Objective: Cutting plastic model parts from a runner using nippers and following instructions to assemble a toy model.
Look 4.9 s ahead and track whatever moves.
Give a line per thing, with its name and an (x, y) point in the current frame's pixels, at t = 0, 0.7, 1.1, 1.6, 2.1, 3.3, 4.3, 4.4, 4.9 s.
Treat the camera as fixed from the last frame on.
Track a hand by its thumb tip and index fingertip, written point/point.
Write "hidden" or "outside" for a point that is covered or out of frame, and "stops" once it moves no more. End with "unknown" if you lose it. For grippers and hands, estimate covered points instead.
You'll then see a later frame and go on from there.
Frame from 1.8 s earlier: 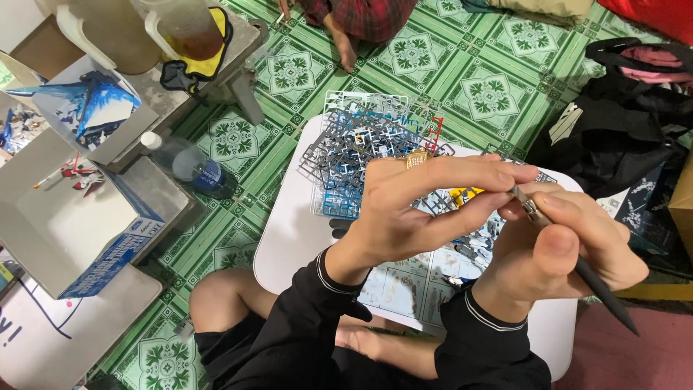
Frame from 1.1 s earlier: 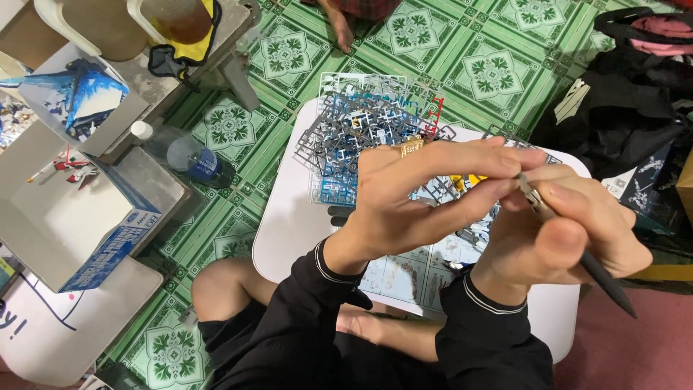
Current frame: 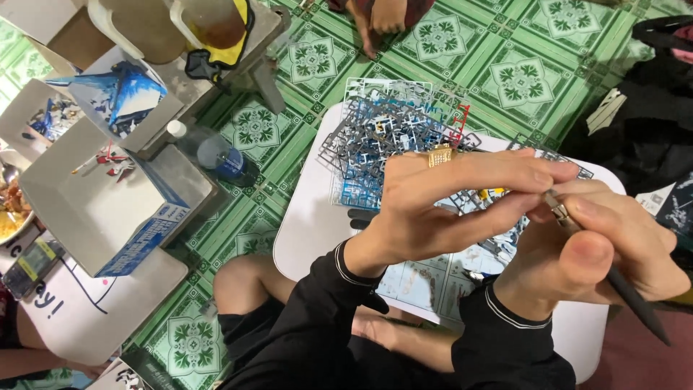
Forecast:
black hobby knife: (605, 268) (607, 266) (609, 270) (606, 271) (609, 271) (606, 273) (616, 279) (616, 278) (614, 270)
small gray plastic part: (544, 195) (545, 192) (546, 197) (547, 195) (552, 195) (531, 178) (549, 190) (555, 192) (553, 183)
left hand: (538, 191)/(545, 176) (531, 194)/(544, 183) (538, 202)/(544, 188) (535, 201)/(542, 185) (541, 205)/(550, 183) (521, 191)/(519, 166) (533, 200)/(541, 178) (535, 197)/(548, 178) (537, 189)/(551, 169)
right hand: (597, 235)/(570, 209) (599, 232)/(575, 210) (601, 246)/(576, 211) (595, 239)/(568, 210) (606, 249)/(578, 213) (602, 262)/(574, 214) (592, 245)/(591, 213) (594, 232)/(592, 212) (591, 222)/(589, 192)

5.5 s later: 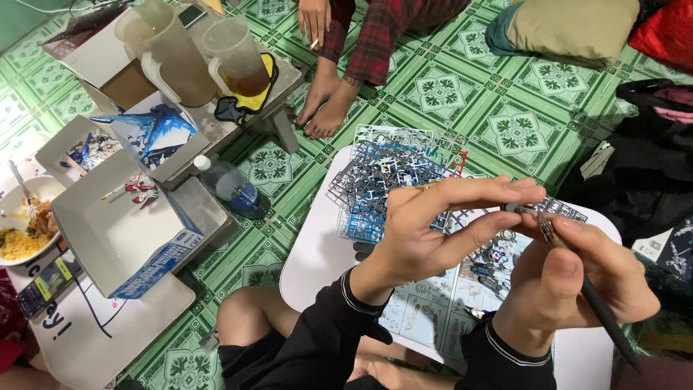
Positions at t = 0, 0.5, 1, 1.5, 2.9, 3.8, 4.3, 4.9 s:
black hobby knife: (587, 289) (582, 289) (581, 293) (578, 293) (576, 293) (581, 291) (608, 300) (594, 300)
small gray plastic part: (515, 208) (524, 211) (520, 220) (518, 221) (513, 225) (524, 236) (520, 228) (518, 233)
left hand: (513, 225)/(516, 188) (507, 224)/(511, 204) (510, 233)/(510, 210) (511, 236)/(508, 212) (506, 242)/(504, 215) (508, 241)/(519, 217) (514, 240)/(511, 219) (513, 240)/(509, 223)
right hand: (565, 249)/(568, 224) (558, 253)/(557, 227) (558, 260)/(551, 239) (555, 263)/(550, 241) (557, 267)/(546, 244) (548, 245)/(541, 228) (615, 290)/(571, 248) (572, 271)/(550, 249)

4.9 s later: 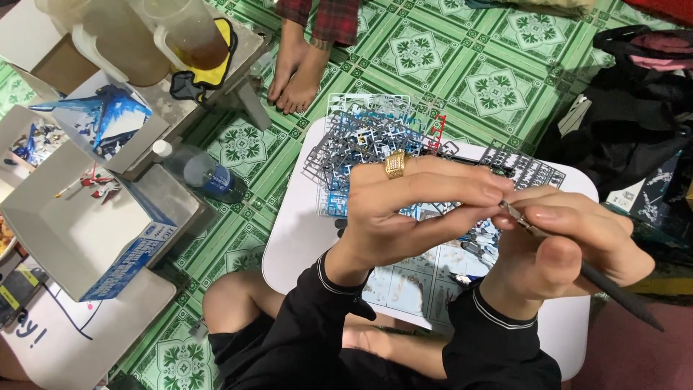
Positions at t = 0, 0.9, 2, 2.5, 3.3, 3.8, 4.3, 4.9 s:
black hobby knife: (581, 266) (572, 265) (569, 263) hidden hidden (454, 377) (430, 342) (423, 340)
left hand: (498, 211)/(492, 194) (491, 212)/(491, 196) (491, 209)/(491, 196) (436, 196)/(439, 195) (331, 329)/(331, 322) (354, 321)/(351, 315) (355, 313)/(354, 308) (310, 345)/(308, 340)
right hand: (559, 239)/(535, 215) (550, 233)/(532, 215) (542, 231)/(526, 213) (634, 271)/(578, 229) (435, 302)/(431, 287) (444, 352)/(449, 342) (422, 317)/(421, 293) (424, 312)/(415, 297)

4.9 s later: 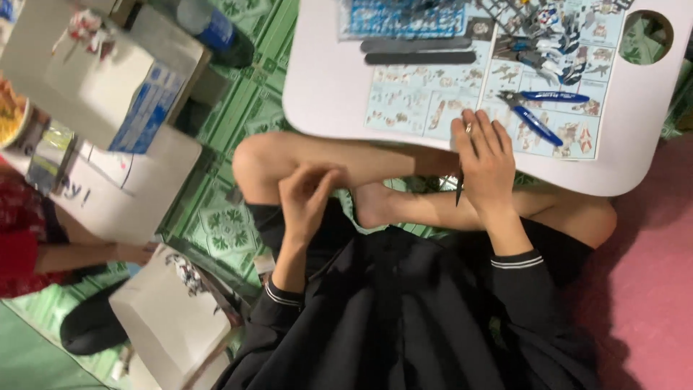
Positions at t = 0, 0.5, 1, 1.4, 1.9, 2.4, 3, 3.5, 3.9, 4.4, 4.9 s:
black hobby knife: (462, 168) (453, 188) (452, 180) (451, 174) (446, 173) (448, 174) (450, 162) (482, 102) (474, 68) (481, 77) (481, 77)
gray plastic runner frame: outside outside outside outside outside outside outside outside outside outside (427, 12)
left hand: (341, 172)/(339, 167) (256, 234)/(260, 222) (244, 254)/(249, 243) (246, 248)/(253, 237) (279, 203)/(290, 196) (312, 146)/(329, 141) (368, 84)/(382, 76) (407, 100)/(414, 89) (403, 103)/(409, 94) (404, 107)/(407, 104) (441, 105)/(438, 102)
right hand: (466, 138)/(455, 123) (459, 167)/(452, 138) (455, 164)/(451, 131) (454, 150)/(457, 119) (462, 138)/(451, 116) (468, 140)/(453, 116) (456, 133)/(450, 113) (479, 94)/(476, 69) (497, 52)/(486, 28) outside (495, 43)/(497, 43)

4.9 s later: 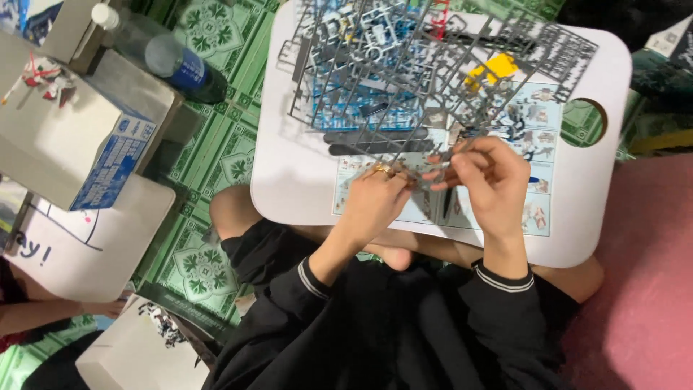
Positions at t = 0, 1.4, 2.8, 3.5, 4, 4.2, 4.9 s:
gray plastic runner frame: (392, 95) (325, 192) (346, 220) (352, 227) (349, 229) (347, 229) (354, 187)
blue-handled nippers: (533, 182) (494, 186) (497, 207) (445, 219) (441, 225) (440, 223) (414, 241)
left hand: (408, 184)/(406, 180) (294, 195)/(304, 186) (314, 218)/(326, 222) (314, 229)/(327, 226) (313, 231)/(325, 232) (305, 231)/(321, 225) (381, 230)/(366, 203)
right hand: (454, 155)/(456, 151) (460, 198)/(474, 180) (494, 209)/(492, 193) (417, 237)/(413, 213) (417, 240)/(410, 216) (418, 241)/(411, 217) (378, 251)/(383, 231)

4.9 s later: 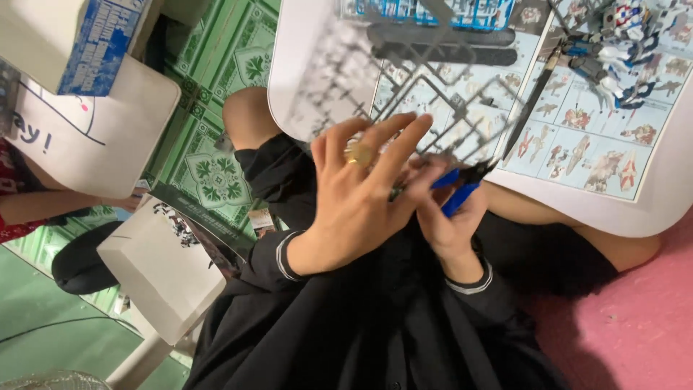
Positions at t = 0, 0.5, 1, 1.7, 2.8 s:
gray plastic runner frame: (406, 103) (389, 121) (399, 136) (396, 139) (362, 99)
blue-handled nippers: (460, 182) (473, 186) (482, 202) (480, 207) (501, 173)
left hand: (438, 167)/(425, 127) (430, 160)/(427, 147) (443, 197)/(429, 182) (443, 201)/(434, 185) (406, 158)/(409, 141)
right hand: (421, 191)/(430, 167) (473, 214)/(447, 174) (475, 216)/(474, 170) (472, 217)/(472, 177) (484, 171)/(487, 132)

